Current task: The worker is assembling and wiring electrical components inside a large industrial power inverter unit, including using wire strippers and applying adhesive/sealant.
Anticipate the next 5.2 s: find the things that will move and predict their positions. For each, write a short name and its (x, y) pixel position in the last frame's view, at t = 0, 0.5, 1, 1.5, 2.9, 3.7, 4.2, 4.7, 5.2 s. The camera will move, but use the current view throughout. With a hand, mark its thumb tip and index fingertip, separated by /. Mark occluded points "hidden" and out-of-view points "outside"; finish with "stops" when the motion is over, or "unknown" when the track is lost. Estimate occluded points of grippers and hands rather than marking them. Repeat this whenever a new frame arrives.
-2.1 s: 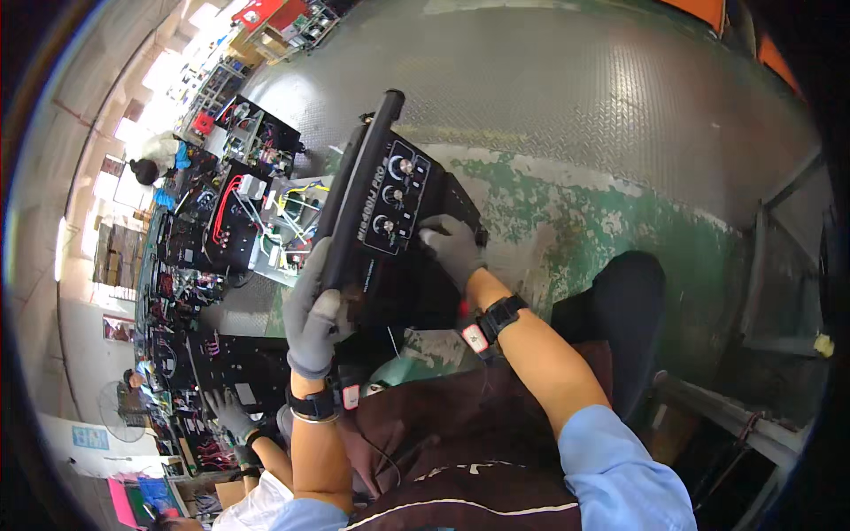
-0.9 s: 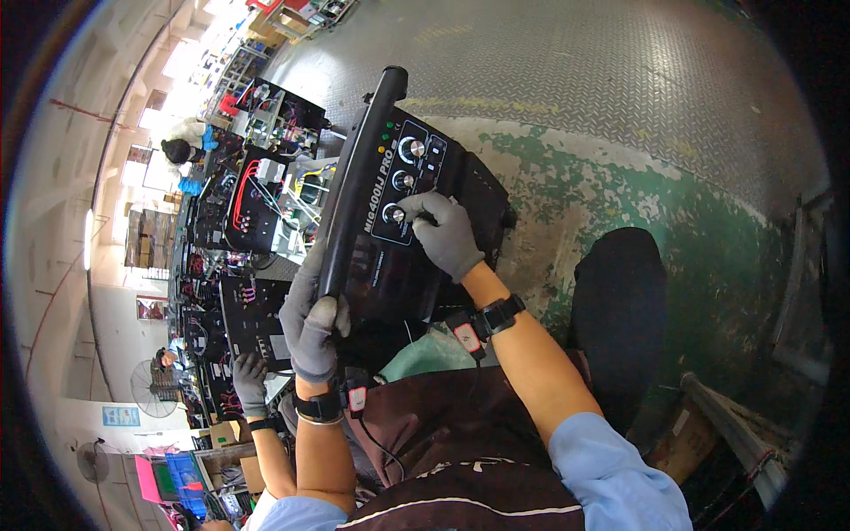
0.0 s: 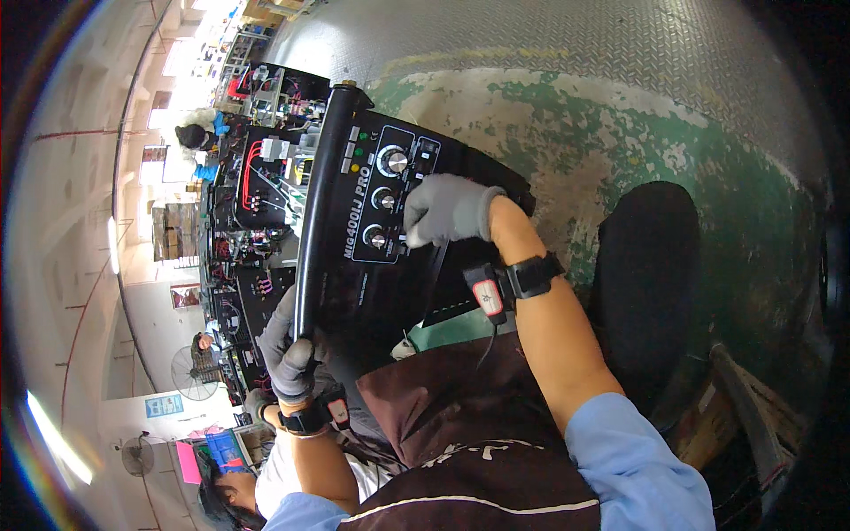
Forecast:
black open-top welding inverter unit: (365, 212) (351, 224) (324, 231) (321, 241) (396, 211) (403, 216) (387, 212) (372, 206) (406, 171)
left hand: (302, 349)/(298, 285) (310, 347)/(307, 280) (314, 342)/(319, 282) (316, 341)/(319, 279) (306, 339)/(304, 276) (303, 340)/(309, 274) (306, 346)/(317, 280) (312, 301)/(318, 242) (325, 220)/(323, 172)
right hand: (414, 241)/(416, 235) (403, 257)/(418, 236) (378, 233)/(400, 268) (396, 211)/(395, 251) (421, 223)/(399, 253) (477, 235)/(465, 254) (471, 204)/(463, 137) (521, 167)/(507, 132) (603, 220)/(601, 218)

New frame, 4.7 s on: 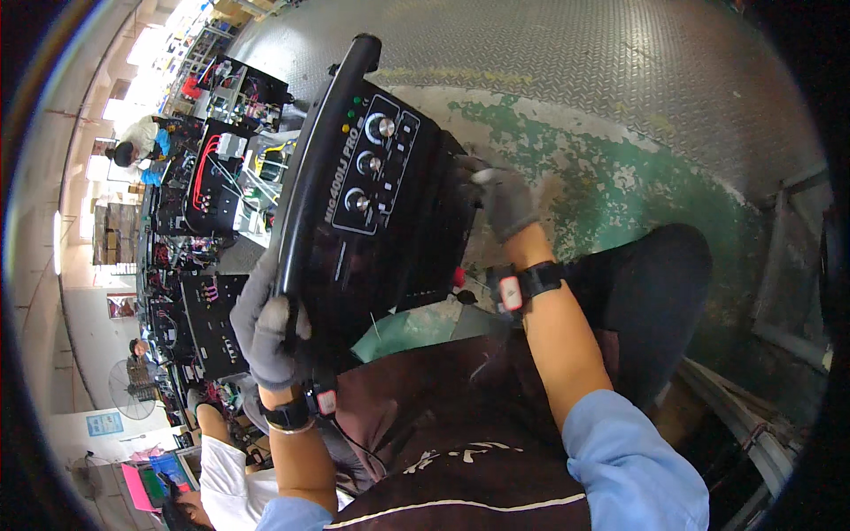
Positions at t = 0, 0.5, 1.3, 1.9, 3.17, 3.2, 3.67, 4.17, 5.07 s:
black open-top welding inverter unit: (339, 206) (377, 172) (379, 167) (386, 161) (218, 207) (218, 207) (290, 170) (296, 175) (330, 240)
left hand: (276, 302)/(278, 240) (296, 212)/(293, 164) (288, 206)/(289, 157) (298, 197)/(297, 148) (347, 209)/(295, 145) (327, 215)/(283, 163) (214, 220)/(183, 215) (225, 213)/(204, 201) (238, 256)/(220, 241)
right hand: (482, 180)/(468, 147) (549, 238)/(546, 236) (526, 268)/(532, 265) (523, 268)/(526, 267) unknown

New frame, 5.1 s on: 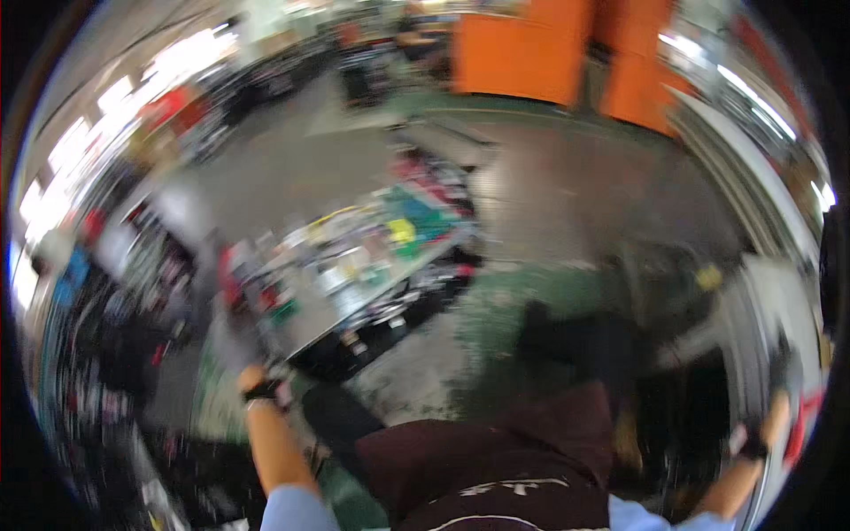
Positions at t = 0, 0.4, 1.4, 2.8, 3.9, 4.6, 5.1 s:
black open-top welding inverter unit: (359, 263) (344, 275) (363, 269) (361, 253) (369, 231) stops
black-handled cutting pliers: hidden hidden (548, 331) (528, 312) (501, 260) (500, 255) (497, 248)
left hand: (244, 313)/(226, 294) (233, 316)/(212, 287) (216, 316)/(202, 287) (362, 292)/(376, 288) (434, 271)/(441, 285) (473, 262)/(479, 265) (465, 263)/(469, 266)
right hand: (773, 354)/(786, 355) (760, 296)/(761, 279) (555, 370)/(526, 332) (555, 334)/(511, 307) (515, 278)/(500, 245) (503, 262)/(499, 270) (495, 246)/(494, 270)

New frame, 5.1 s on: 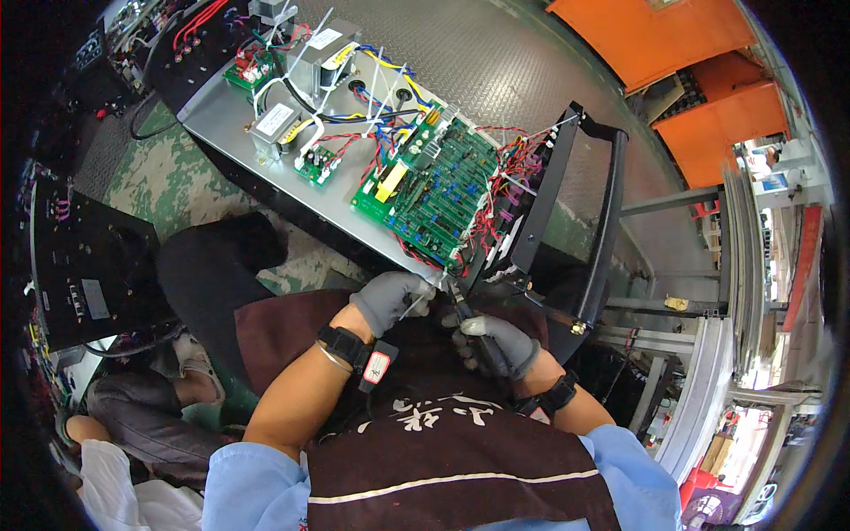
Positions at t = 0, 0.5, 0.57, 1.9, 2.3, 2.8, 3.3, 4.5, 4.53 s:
black open-top welding inverter unit: (361, 162) (361, 162) (361, 162) (357, 168) (298, 157) (379, 174) stops
black-handled cutting pliers: (469, 319) (464, 316) (464, 316) (630, 191) (522, 179) (501, 217) (506, 220) (549, 164) (549, 166)
bunch of white cable tie tails: (417, 300) (415, 301) (415, 301) (315, 396) (231, 244) (463, 117) (487, 186) (477, 163) (491, 166)
left hand: (430, 287)/(433, 289) (426, 288)/(429, 291) (426, 288)/(428, 292) (320, 266)/(330, 266) (244, 235)/(245, 249) (466, 128)/(449, 122) (489, 187)/(483, 190) (470, 171)/(476, 154) (481, 176)/(487, 161)
right hand: (466, 325)/(444, 324) (461, 329)/(442, 322) (461, 333)/(443, 323) (653, 189)/(618, 161) (538, 206)/(510, 172) (519, 237)/(495, 204) (522, 236)/(499, 198) (558, 172)/(525, 141) (559, 171)/(524, 142)

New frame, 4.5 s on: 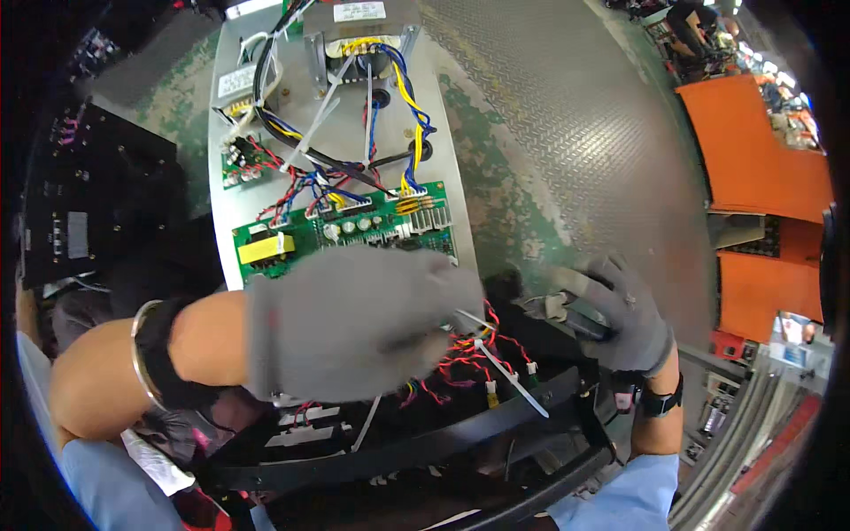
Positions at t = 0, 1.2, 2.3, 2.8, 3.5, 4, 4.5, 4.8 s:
black-handled cutting pliers: (575, 319) (540, 319) (471, 324) (470, 321) (496, 326) (403, 360) (427, 340) (573, 211)
bunch of white cable tie tails: (471, 319) (505, 251) (401, 311) (410, 284) (333, 245) (345, 354) (313, 289) (178, 239)
left hand: (437, 341)/(465, 313) (501, 279)/(478, 279) (381, 346)/(390, 331) (397, 318)/(403, 307) (318, 296)/(338, 309) (321, 383)/(343, 371) (301, 307)/(317, 324) (178, 244)/(205, 255)
right hand: (586, 324)/(559, 273) (537, 333)/(505, 292) (520, 320)/(433, 296) (517, 330)/(438, 297) (536, 340)/(444, 294) (438, 368)/(375, 347) (480, 344)/(398, 313) (641, 260)/(521, 170)

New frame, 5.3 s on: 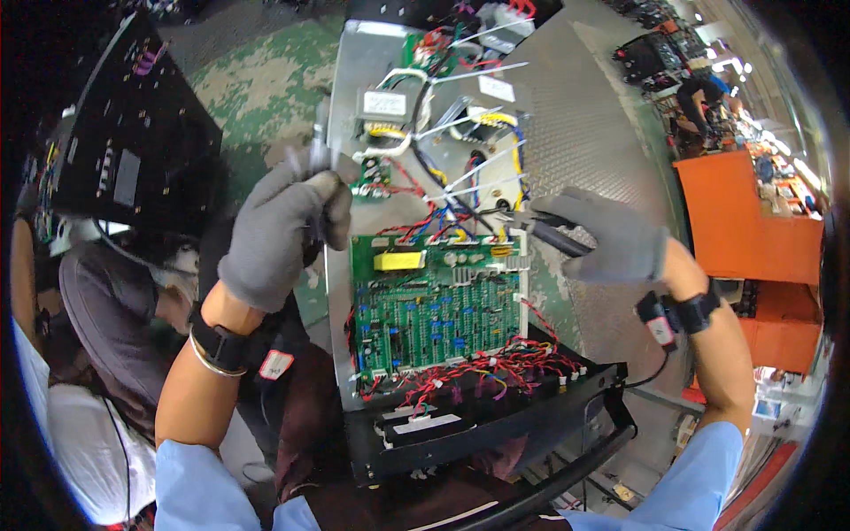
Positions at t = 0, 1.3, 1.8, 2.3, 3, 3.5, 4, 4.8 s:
black-handled cutting pliers: (551, 232) (525, 214) (487, 202) (492, 203) (491, 213) (474, 212) (457, 154) (466, 126)
bunch of white cable tie tails: (317, 157) (475, 144) (437, 128) (442, 125) (431, 127) (426, 123) (377, 89) (457, 55)
left hand: (332, 183)/(356, 178) (469, 158)/(459, 152) (442, 140)/(433, 149) (448, 140)/(437, 149) (433, 143)/(426, 151) (423, 133)/(420, 143) (389, 101)/(399, 101) (444, 60)/(445, 58)
right hand: (576, 268)/(542, 208) (533, 246)/(533, 219) (502, 227)/(494, 175) (507, 233)/(496, 173) (511, 239)/(491, 187) (494, 235)/(472, 187) (468, 178)/(471, 133) (473, 157)/(488, 127)

